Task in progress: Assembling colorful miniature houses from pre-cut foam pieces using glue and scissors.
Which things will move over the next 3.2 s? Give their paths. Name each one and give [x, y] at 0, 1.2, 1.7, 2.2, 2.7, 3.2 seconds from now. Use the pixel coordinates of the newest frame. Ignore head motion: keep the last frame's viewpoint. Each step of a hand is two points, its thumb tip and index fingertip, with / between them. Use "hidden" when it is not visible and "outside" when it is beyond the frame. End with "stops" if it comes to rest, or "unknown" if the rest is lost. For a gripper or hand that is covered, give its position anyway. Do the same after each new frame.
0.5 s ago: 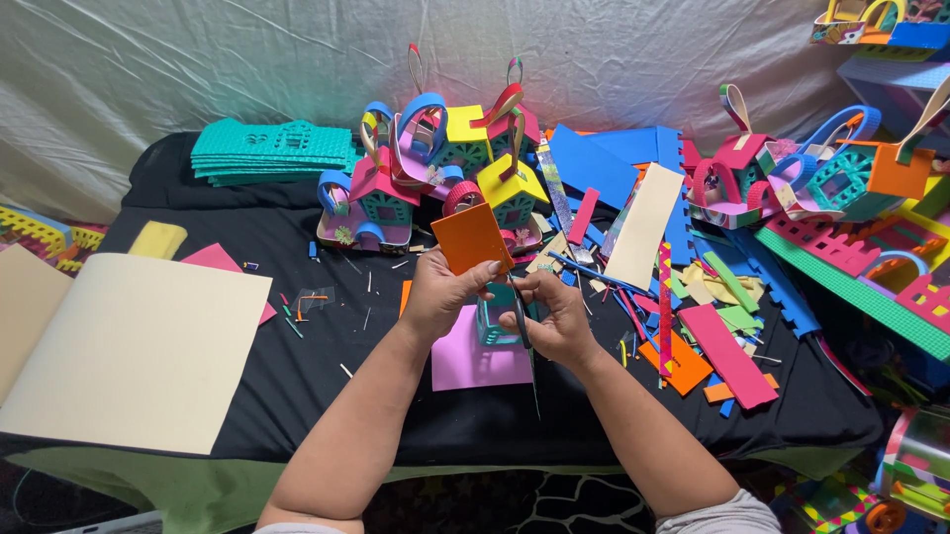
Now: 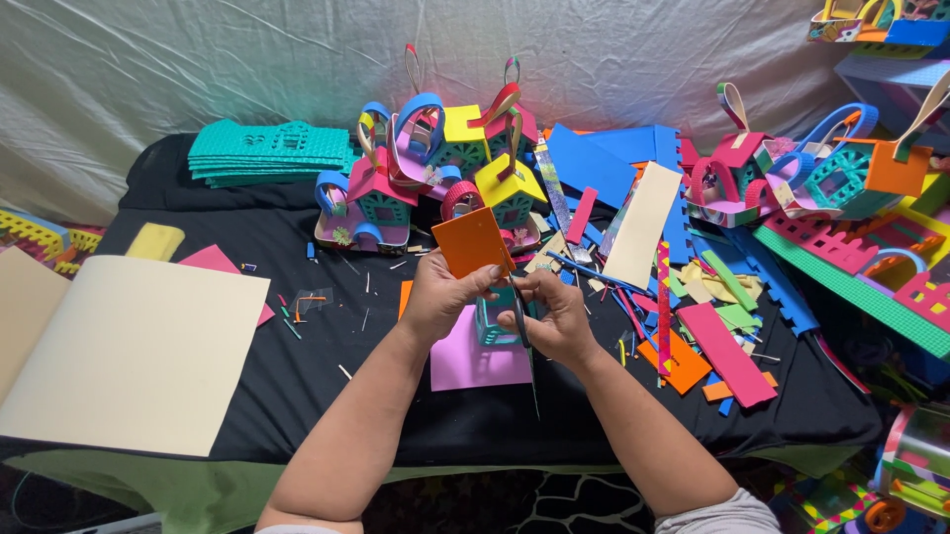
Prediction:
orange foam square: [472, 246] [473, 255] [476, 262] [479, 265] [477, 274] [481, 279]
left hand: [499, 270]/[498, 243] [494, 258]/[491, 243] [501, 264]/[496, 250] [504, 264]/[500, 250] [493, 261]/[487, 253] [495, 267]/[488, 261]

